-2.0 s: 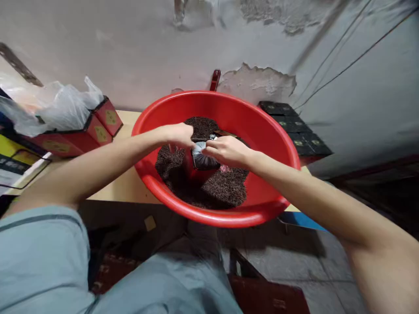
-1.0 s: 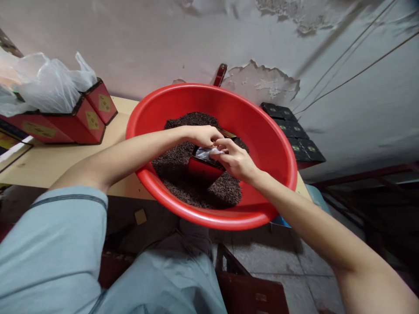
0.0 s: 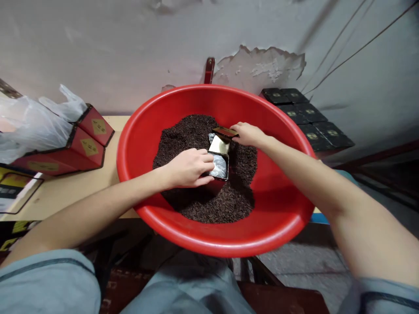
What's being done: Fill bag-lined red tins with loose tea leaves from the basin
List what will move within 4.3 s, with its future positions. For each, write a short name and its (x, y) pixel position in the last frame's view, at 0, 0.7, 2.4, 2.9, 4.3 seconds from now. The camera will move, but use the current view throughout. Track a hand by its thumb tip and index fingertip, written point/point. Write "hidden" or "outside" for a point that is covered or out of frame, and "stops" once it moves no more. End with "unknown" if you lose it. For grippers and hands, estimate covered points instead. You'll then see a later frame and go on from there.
red tea tin: (213, 177) (213, 176) (202, 175) (202, 174) (265, 122)
black tin lid: (225, 133) (229, 129) (200, 158) (200, 161) (348, 74)
left hand: (212, 177)/(207, 174) (208, 174)/(209, 172) (199, 166)/(197, 144) (200, 149)/(199, 152) (192, 147)/(190, 144)
right hand: (233, 137)/(230, 130) (240, 125)/(232, 119) (197, 170)/(202, 147) (193, 159)/(202, 150) (280, 128)/(321, 75)

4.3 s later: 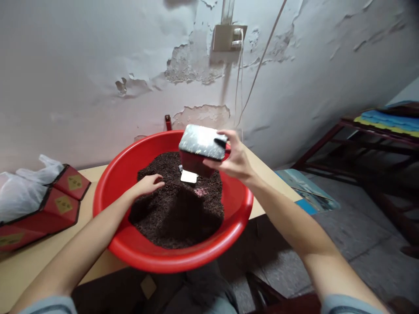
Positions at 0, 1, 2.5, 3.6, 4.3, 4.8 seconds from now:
red tea tin: (200, 157) (234, 141) (239, 141) stops
black tin lid: (203, 141) (237, 133) (240, 135) stops
red tea tin: (58, 209) (58, 209) (128, 153) (171, 191) (170, 193) (166, 192)
clear plastic liner bag: (21, 196) (21, 196) (125, 110) (173, 178) (172, 183) (167, 185)
left hand: (165, 182)/(164, 179) (166, 204)/(166, 194) (83, 187)/(100, 183) (143, 187)/(147, 190) (148, 204)/(155, 180) (153, 203)/(155, 176)
right hand: (205, 160)/(214, 131) (238, 140)/(242, 131) unknown

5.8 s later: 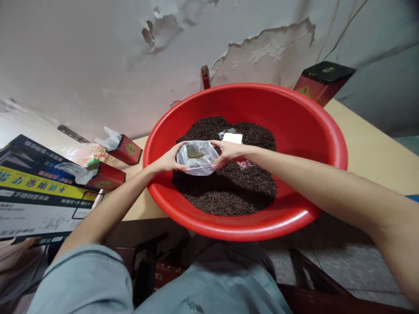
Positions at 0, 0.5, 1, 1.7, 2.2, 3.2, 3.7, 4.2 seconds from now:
gold metal scoop: (232, 139) (232, 139) (232, 139) (232, 139) (232, 139) hidden hidden (210, 132)
left hand: (190, 169)/(190, 141) (176, 164)/(180, 150) (179, 159)/(184, 154) (187, 173)/(184, 163) (186, 171)/(190, 161) (206, 165)/(208, 162) (195, 160)/(201, 160) (181, 134)/(182, 131)
right hand: (211, 168)/(200, 147) (218, 150)/(209, 148) (216, 153)/(210, 153) (211, 165)/(209, 158) (216, 163)/(212, 151) unknown

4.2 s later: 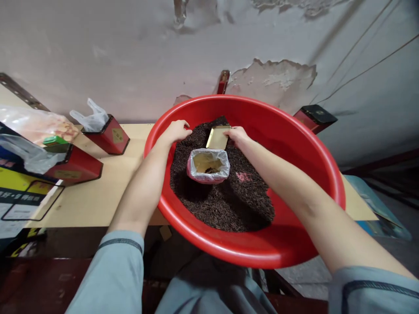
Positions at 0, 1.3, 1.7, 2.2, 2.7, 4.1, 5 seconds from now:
gold metal scoop: (218, 138) (179, 158) stops
left hand: (189, 133)/(189, 129) (188, 147)/(179, 138) (188, 143)/(185, 137) (186, 144)/(184, 139) (187, 141)/(187, 134) (190, 145)/(191, 139) (194, 147)/(194, 140)
right hand: (221, 134)/(223, 130) (259, 144)/(264, 141) (247, 142)/(251, 141) (227, 151)/(233, 143) (239, 140)/(238, 134) (204, 156)/(196, 152) unknown

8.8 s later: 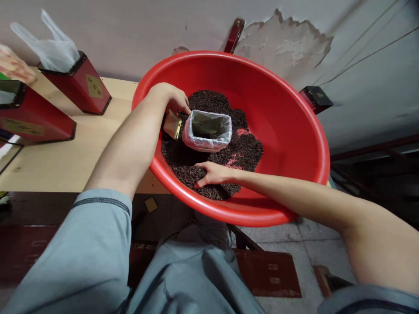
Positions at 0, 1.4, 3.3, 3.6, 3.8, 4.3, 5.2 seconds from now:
right hand: (194, 188)/(188, 171) (218, 96)/(212, 91) (210, 181)/(222, 169) (197, 188)/(210, 171) (200, 189)/(204, 172) (199, 188)/(197, 171) (200, 118)/(201, 110)

